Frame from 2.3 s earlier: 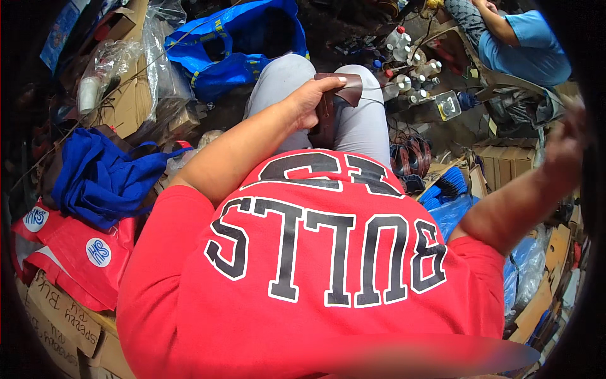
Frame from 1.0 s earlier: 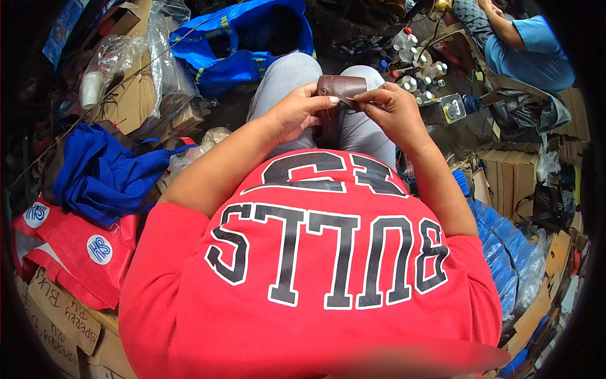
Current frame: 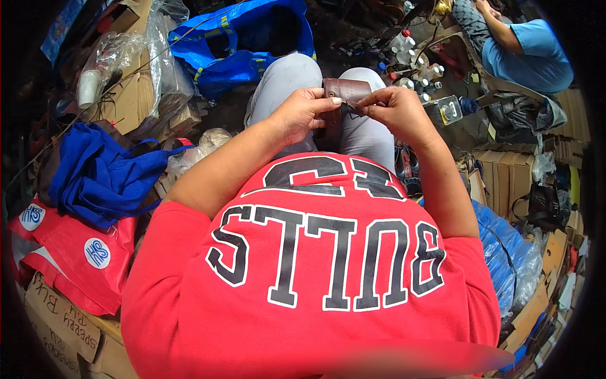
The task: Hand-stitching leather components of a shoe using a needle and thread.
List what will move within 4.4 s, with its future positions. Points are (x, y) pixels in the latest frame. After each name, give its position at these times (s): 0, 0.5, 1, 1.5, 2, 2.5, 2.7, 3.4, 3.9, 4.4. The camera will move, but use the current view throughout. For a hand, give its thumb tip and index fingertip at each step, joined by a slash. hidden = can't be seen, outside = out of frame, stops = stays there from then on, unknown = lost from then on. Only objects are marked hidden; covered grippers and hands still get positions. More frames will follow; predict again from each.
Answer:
right hand: (368, 111)/(362, 104) (358, 112)/(355, 106) (352, 112)/(347, 106) (352, 110)/(346, 105) (358, 117)/(355, 107) (360, 121)/(353, 109) (359, 122)/(353, 109) (360, 118)/(355, 111) (353, 110)/(348, 106) (356, 114)/(347, 107)

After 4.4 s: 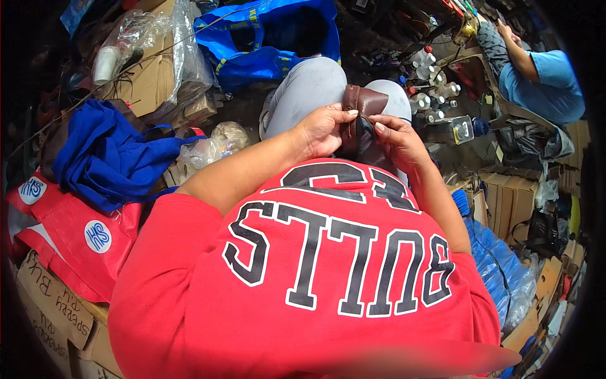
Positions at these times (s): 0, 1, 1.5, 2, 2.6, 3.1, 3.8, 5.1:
needle with dark thread: (368, 120) (374, 122) (370, 122) (367, 133) (373, 134) (370, 137) (370, 133) (368, 129)
left hand: (353, 110)/(363, 107) (361, 111)/(368, 108) (359, 114)/(366, 108) (354, 125)/(362, 119) (360, 126)/(367, 117) (361, 127)/(368, 124) (361, 123)/(368, 120) (355, 93)/(373, 103)
right hand: (377, 125)/(369, 117) (383, 133)/(380, 123) (377, 126)/(372, 119) (378, 144)/(372, 134) (382, 143)/(376, 137) (377, 137)/(372, 132) (375, 137)/(374, 131) (380, 139)/(377, 132)

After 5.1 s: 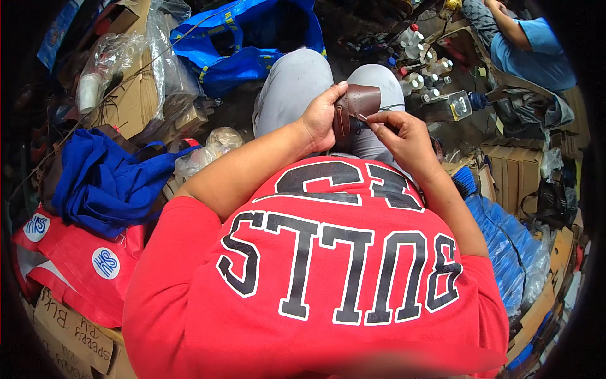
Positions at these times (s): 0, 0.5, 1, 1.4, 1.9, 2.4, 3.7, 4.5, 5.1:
needle with dark thread: (363, 118) (364, 125) (357, 116) (393, 128) (384, 115) (362, 115) (362, 122) stops
left hand: (344, 82)/(365, 91) (345, 112)/(352, 109) (347, 104)/(354, 101) (355, 91)/(366, 95) (348, 90)/(363, 89) (351, 89)/(361, 88) (351, 113)/(355, 104) (349, 117)/(358, 106) (351, 117)/(359, 107)
right hand: (376, 127)/(372, 120) (373, 128)/(369, 125) (367, 120)/(368, 117) (394, 135)/(395, 135) (389, 110)/(389, 114) (373, 121)/(374, 115) (372, 130)/(369, 123) (373, 127)/(365, 121) (378, 131)/(370, 120)

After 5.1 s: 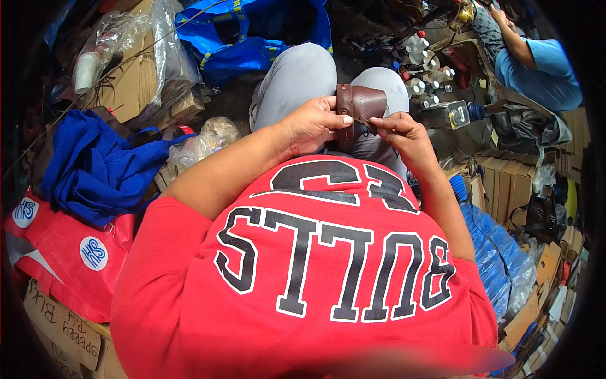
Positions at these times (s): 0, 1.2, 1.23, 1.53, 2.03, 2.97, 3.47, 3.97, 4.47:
needle with dark thread: (365, 122) (351, 112) (350, 111) (351, 111) (347, 104) (256, 67) hidden (399, 107) (454, 127)
left hand: (354, 117)/(363, 108) (356, 121)/(361, 107) (355, 120)/(361, 107) (327, 106)/(329, 101) (335, 107)/(346, 105) (245, 70)/(247, 68) unknown
right hand: (378, 133)/(372, 122) (366, 117)/(375, 115) (363, 115)/(375, 115) (385, 102)/(393, 107) (355, 99)/(350, 108) (358, 94)/(364, 104) (358, 96)/(362, 107) (423, 105)/(421, 106) (518, 138)/(517, 132)

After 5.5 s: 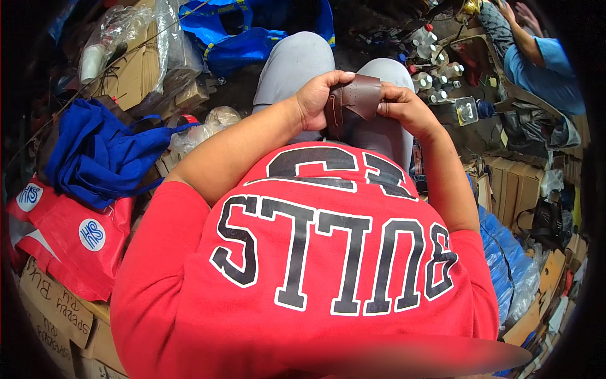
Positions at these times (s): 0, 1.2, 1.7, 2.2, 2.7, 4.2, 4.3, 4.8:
brown leather shoe: (353, 101) (357, 99) (358, 98) (353, 96) (358, 99) (361, 104) (364, 107) (357, 112)
needle with dark thread: (381, 107) hidden hidden hidden (418, 76) (196, 51) (204, 50) (352, 120)
left hand: (350, 72)/(370, 85) (356, 77)/(367, 83) (362, 77)/(371, 81) (360, 74)/(373, 85) (369, 81)/(377, 93) unknown

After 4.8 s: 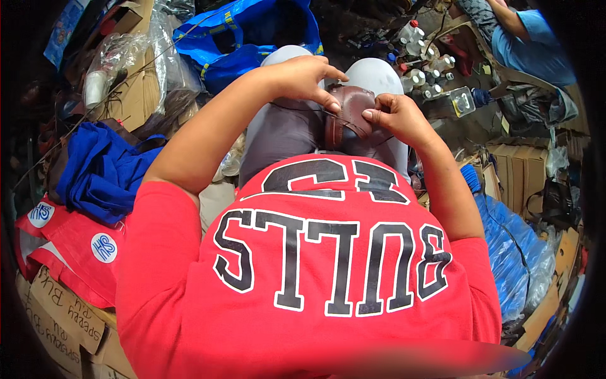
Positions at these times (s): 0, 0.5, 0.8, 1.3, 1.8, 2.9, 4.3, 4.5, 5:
brown leather shoe: (348, 115) (355, 112) (357, 109) (360, 110) (359, 110) (358, 111) (354, 107) (350, 108) (348, 109)
needle with dark thread: (346, 123) (386, 101) (400, 127) (386, 116) (367, 114) (366, 116) (358, 109) (352, 109) (344, 104)
left hand: (333, 111)/(345, 79) (356, 106)/(364, 79) (348, 105)/(359, 80) (348, 105)/(361, 80) (347, 106)/(360, 80) (348, 107)/(359, 77) (290, 45)/(305, 36) (269, 59)/(290, 47) (328, 97)/(337, 94)
right hand: (366, 115)/(374, 119) (376, 111)/(391, 114) (432, 109)/(428, 102) (390, 125)/(389, 121) (379, 117)/(378, 112) (381, 119)/(377, 114) (372, 118)/(367, 110) (372, 125)/(363, 114) (376, 117)/(358, 107)

